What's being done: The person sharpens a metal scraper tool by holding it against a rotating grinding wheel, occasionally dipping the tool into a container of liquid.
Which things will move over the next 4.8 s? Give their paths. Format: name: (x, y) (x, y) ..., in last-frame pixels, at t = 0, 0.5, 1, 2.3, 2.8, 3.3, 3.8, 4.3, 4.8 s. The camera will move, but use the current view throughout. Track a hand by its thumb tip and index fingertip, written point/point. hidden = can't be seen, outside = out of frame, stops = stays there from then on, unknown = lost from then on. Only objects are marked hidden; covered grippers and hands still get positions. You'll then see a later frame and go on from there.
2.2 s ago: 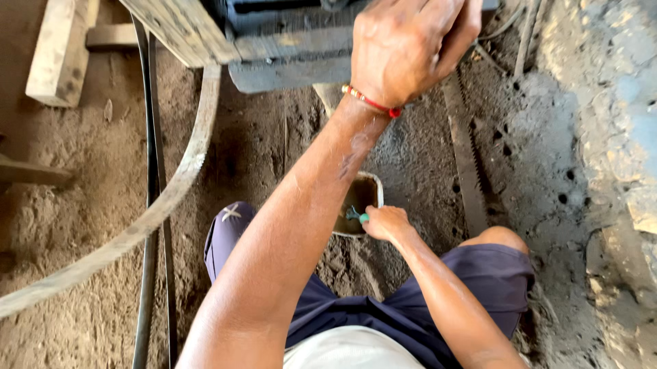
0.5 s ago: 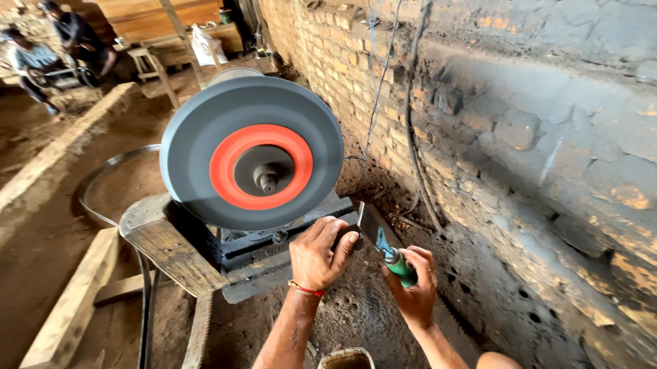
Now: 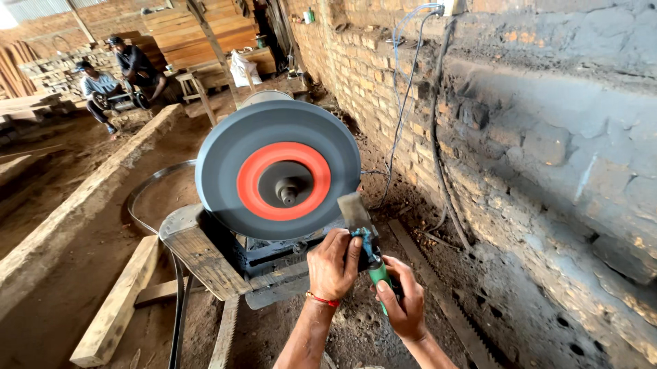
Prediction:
right hand: (382, 281)/(381, 262) (372, 282)/(383, 260) stops

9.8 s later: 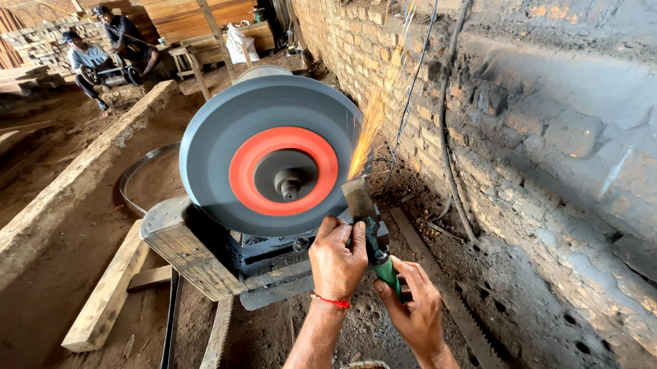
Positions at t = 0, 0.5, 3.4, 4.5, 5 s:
green-handled metal scraper: (372, 235) (380, 240) outside (469, 333) (455, 255)
left hand: (361, 223)/(354, 237) (372, 226)/(361, 235) (384, 253)/(377, 258) (388, 238)/(380, 249) (379, 237)/(374, 244)
right hand: (380, 283)/(388, 259) (384, 285)/(392, 268) outside (473, 356)/(497, 348) (450, 299)/(461, 282)

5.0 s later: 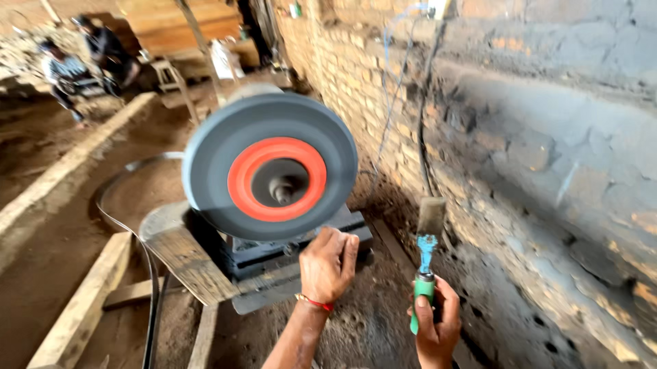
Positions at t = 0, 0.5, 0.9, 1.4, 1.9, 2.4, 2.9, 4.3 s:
green-handled metal scraper: (427, 254) (358, 242) stops
right hand: (423, 296)/(433, 280) (375, 286)/(378, 266) (368, 283)/(379, 263) (366, 285)/(378, 263) (369, 285)/(380, 263) stops

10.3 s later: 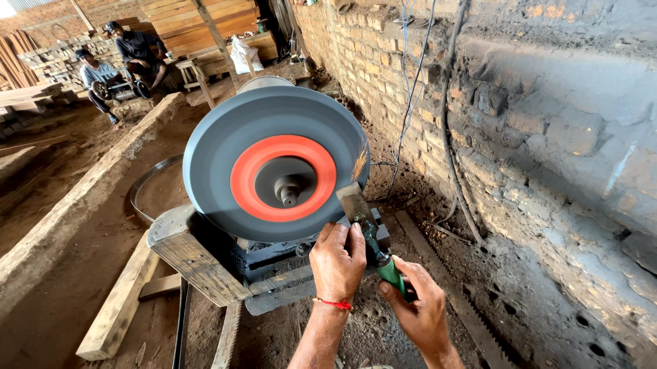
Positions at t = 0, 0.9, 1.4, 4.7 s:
green-handled metal scraper: (370, 236) (371, 236) (370, 235) outside
right hand: (385, 285)/(393, 261) (380, 286)/(389, 262) (384, 285)/(392, 261) outside

